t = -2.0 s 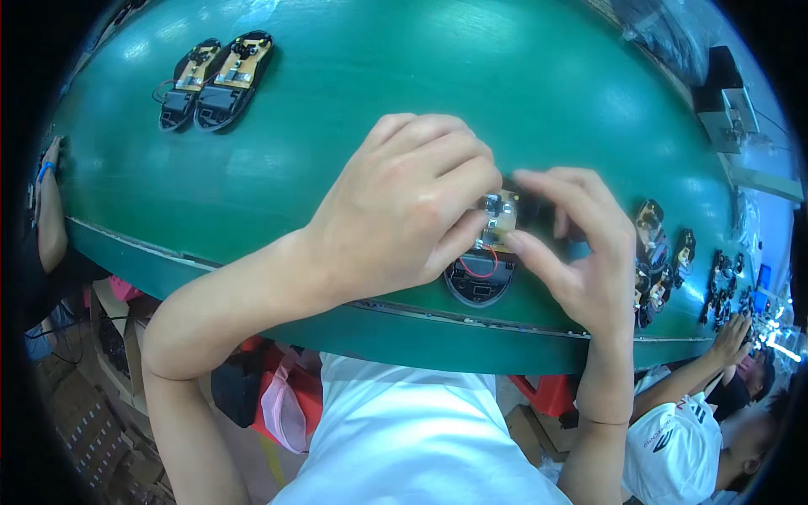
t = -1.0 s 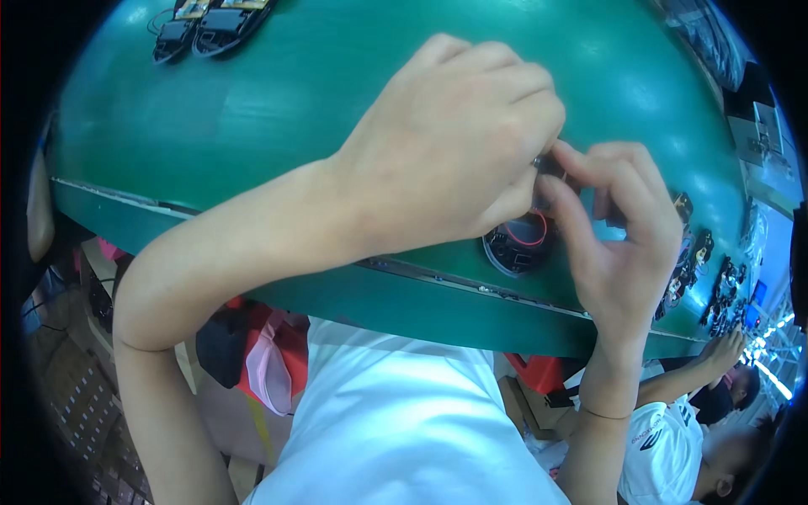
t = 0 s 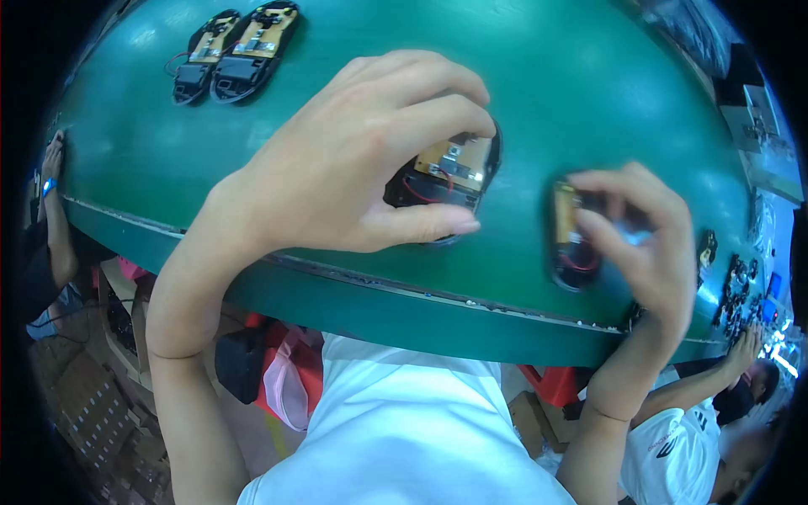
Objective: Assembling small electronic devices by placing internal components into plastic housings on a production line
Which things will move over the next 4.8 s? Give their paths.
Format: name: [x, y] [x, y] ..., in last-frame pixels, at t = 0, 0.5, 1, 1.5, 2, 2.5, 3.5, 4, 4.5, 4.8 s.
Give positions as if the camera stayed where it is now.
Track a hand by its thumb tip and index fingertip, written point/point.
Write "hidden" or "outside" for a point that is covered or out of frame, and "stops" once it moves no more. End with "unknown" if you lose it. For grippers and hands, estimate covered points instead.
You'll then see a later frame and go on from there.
black mouse base with circuit board: [574, 231] [622, 239] [662, 248] stops
black mouse base with circuit board: [447, 177] [464, 177] [491, 208] [491, 208] [491, 208] [502, 209] [511, 220] [507, 228] stops
black scroll wheel: hidden hidden hidden hidden [422, 286] [591, 184] [545, 189] [530, 195] [524, 201] [522, 203]
left hand: [446, 213]/[481, 134] [449, 157]/[464, 123] [504, 193]/[532, 159] [512, 206]/[549, 183] [499, 120]/[506, 102] [496, 184]/[520, 149] [498, 184]/[516, 163] [498, 187]/[513, 169] [498, 198]/[512, 178] [496, 205]/[512, 181]
right hand: [590, 222]/[585, 181] [567, 216]/[543, 184] [586, 174]/[541, 157] [572, 206]/[535, 154] [431, 311]/[425, 272] [596, 198]/[596, 173] [543, 211]/[561, 177] [532, 212]/[547, 193] [525, 214]/[545, 201] [528, 215]/[542, 203]

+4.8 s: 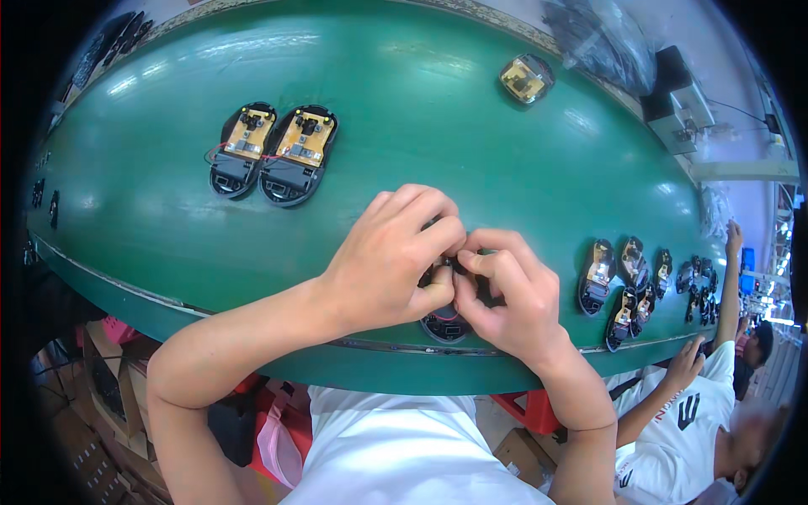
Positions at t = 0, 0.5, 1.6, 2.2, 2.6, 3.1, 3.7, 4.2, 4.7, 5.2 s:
black mouse base with circuit board: [448, 290] [455, 294] hidden [465, 285] [481, 295] [484, 297] [487, 298] [496, 295] [493, 304] [594, 277]
black mouse base with circuit board: [298, 155] [298, 155] [298, 155] [298, 155] [298, 155] [298, 155] [298, 155] [298, 155] [298, 155] [406, 180]
black mouse base with circuit board: [526, 80] [526, 80] [151, 82] hidden hidden hidden hidden hidden hidden hidden
black scroll wheel: [456, 264] [461, 268] hidden hidden [494, 262] [490, 272] hidden hidden hidden hidden
left hand: [436, 268]/[444, 249] [439, 268]/[450, 254] [467, 292]/[489, 255] [427, 300]/[436, 282] [446, 273]/[470, 256] [464, 272]/[477, 257] [461, 273]/[472, 261] [461, 274]/[471, 264] [443, 234]/[461, 219] [386, 223]/[398, 191]
right hand: [464, 272]/[471, 262] [464, 282]/[474, 260] [159, 62]/[165, 1] [351, 34]/[355, 21] [506, 279]/[514, 251] [497, 279]/[510, 269] [502, 288]/[510, 275] [495, 284]/[506, 274] [504, 297]/[506, 261] [653, 244]/[648, 205]

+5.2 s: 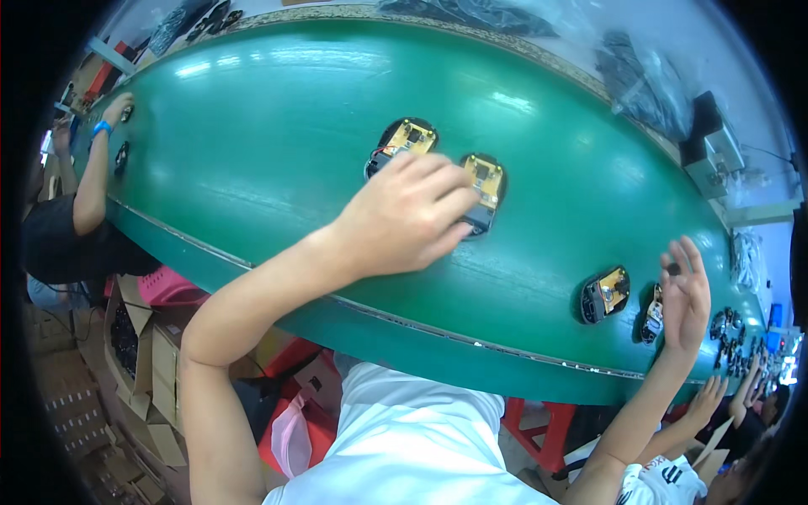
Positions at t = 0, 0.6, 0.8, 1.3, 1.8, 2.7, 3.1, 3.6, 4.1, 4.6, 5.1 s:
black mouse base with circuit board: [477, 194] [511, 233] [511, 233] [519, 252] [514, 256] [515, 263] [519, 261] [526, 263] [535, 267] [554, 260] [554, 260]
clear plastic bag of black parts: [473, 15] [473, 15] [473, 15] [473, 15] [473, 15] [473, 15] [473, 15] [473, 15] [473, 15] [473, 15] [497, 11]
black scroll wheel: [673, 269] [538, 249] [522, 256] [549, 239] [536, 228] [518, 229] [522, 229] [530, 229] hidden hidden hidden
left hand: [456, 228]/[472, 201] [515, 254]/[547, 229] [507, 260]/[528, 235] [510, 249]/[528, 216] [504, 233]/[508, 218] [498, 234]/[503, 219] [500, 233]/[506, 220] [515, 236]/[522, 228] [521, 238]/[530, 229] [491, 317]/[529, 272] [460, 322]/[484, 303]
right hand: [681, 275]/[679, 240] [537, 254]/[518, 222] [527, 266]/[511, 232] [544, 255]/[550, 219] [535, 241]/[541, 216] [529, 242]/[532, 233] [530, 243]/[536, 230] [535, 248]/[541, 231] [536, 249]/[540, 233] [630, 56]/[622, 38] [554, 12]/[545, 3]

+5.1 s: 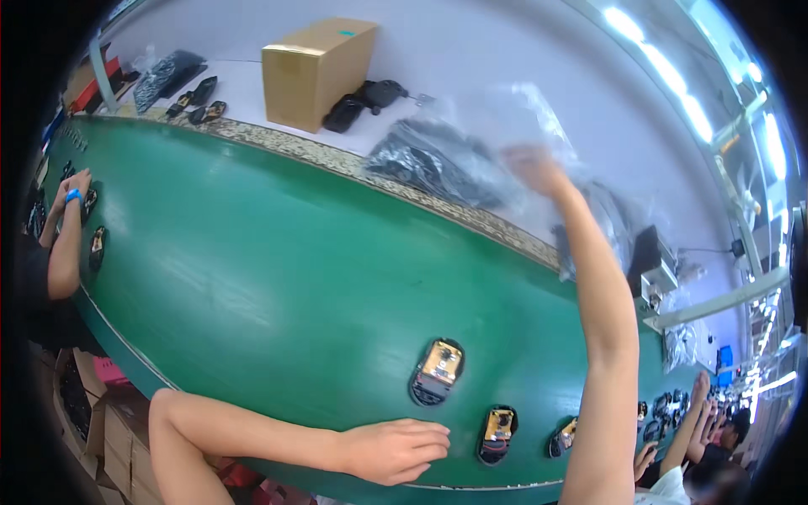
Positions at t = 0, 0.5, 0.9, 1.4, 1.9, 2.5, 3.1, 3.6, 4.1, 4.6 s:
clear plastic bag of black parts: [454, 158] [448, 169] [450, 170] [421, 163] [426, 163] [414, 154] stops
handful of black scroll wheels: hidden hidden hidden hidden hidden hidden [469, 166] [486, 408] [459, 430] [438, 414]
left hand: [424, 467]/[442, 453] [435, 462]/[445, 453] [449, 454]/[452, 447] [465, 457]/[461, 451] [471, 461]/[466, 454] [458, 466]/[460, 458] [449, 462]/[454, 459] [428, 409]/[450, 411] [437, 386]/[462, 368] [408, 441]/[430, 426]
right hand: [508, 164]/[502, 152] [422, 163]/[430, 133] [409, 171]/[409, 126] [385, 148]/[389, 118] [380, 132]/[389, 116] [388, 134]/[394, 125] [469, 134]/[456, 146] [496, 395]/[468, 401] [450, 444]/[452, 427] [444, 442]/[457, 425]

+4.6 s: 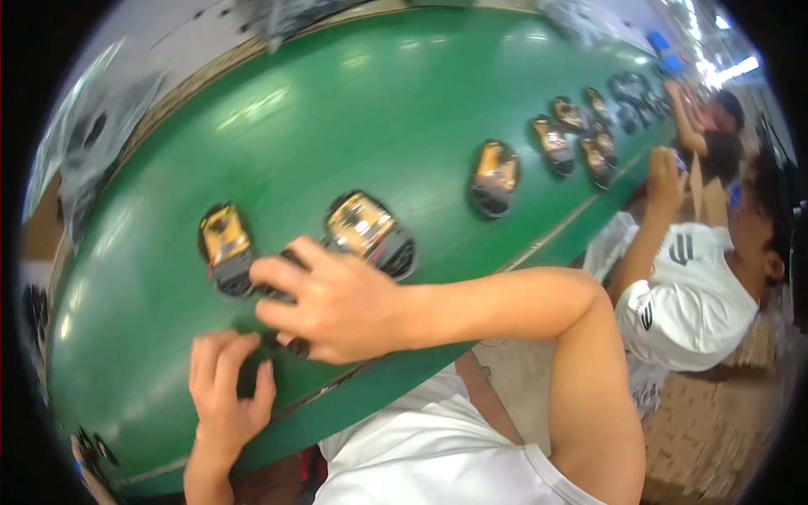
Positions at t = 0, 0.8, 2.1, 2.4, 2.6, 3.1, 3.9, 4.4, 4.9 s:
black mouse base with circuit board: [227, 249] [227, 249] [227, 249] [227, 249] [227, 249] [266, 310] [265, 342] [271, 344] [274, 335]
handful of black scroll wheels: [285, 303] [278, 284] [340, 277] [362, 263] stops
black scroll wheel: hidden hidden hidden hidden hidden [289, 239] [253, 310] stops
left hand: [260, 366]/[250, 340] [273, 362]/[266, 346] [282, 331]/[266, 320] [229, 307]/[222, 288] [211, 211]/[204, 175] [243, 303]/[236, 281] [249, 320]/[232, 316] [251, 319]/[235, 323] [256, 325]/[241, 322]
right hand: [294, 339]/[276, 314] [294, 336]/[279, 309] [301, 328]/[286, 309] [297, 310]/[268, 289] [296, 294]/[268, 269] [298, 257]/[259, 229] [268, 306]/[244, 300] [273, 311]/[252, 310] [270, 311]/[255, 310]

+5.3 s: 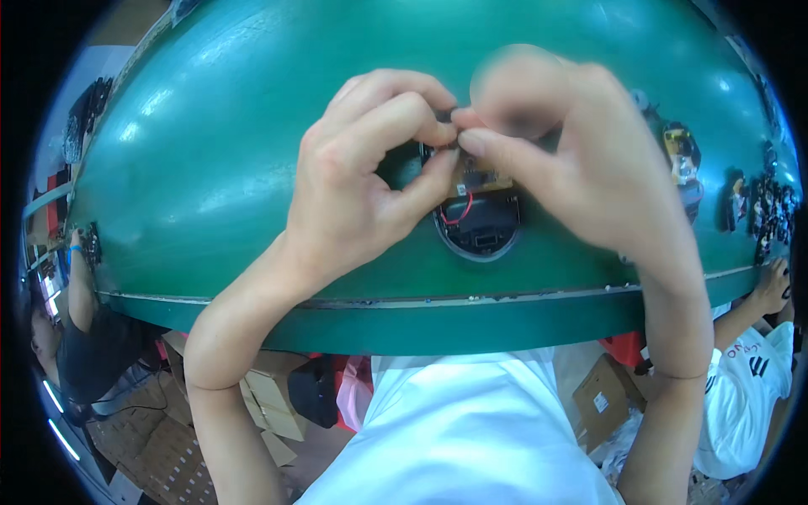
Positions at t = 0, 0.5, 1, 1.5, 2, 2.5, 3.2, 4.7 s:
black mouse base with circuit board: [473, 187] [498, 194] [514, 192] [548, 195] [525, 202] [531, 197] [545, 196] outside
handful of black scroll wheels: [590, 172] [590, 172] [590, 172] [590, 172] [590, 172] [590, 172] hidden [607, 112]
left hand: [434, 155]/[426, 142] [443, 148]/[437, 131] [459, 144]/[452, 129] [461, 144]/[455, 121] [475, 151]/[478, 131] [475, 146]/[479, 131] [479, 139]/[478, 119] outside
right hand: [490, 144]/[483, 119] [503, 147]/[499, 116] [510, 134]/[510, 122] [500, 132]/[495, 117] [529, 148]/[535, 131] [528, 144]/[533, 131] [582, 123]/[579, 97] [593, 148]/[589, 89]

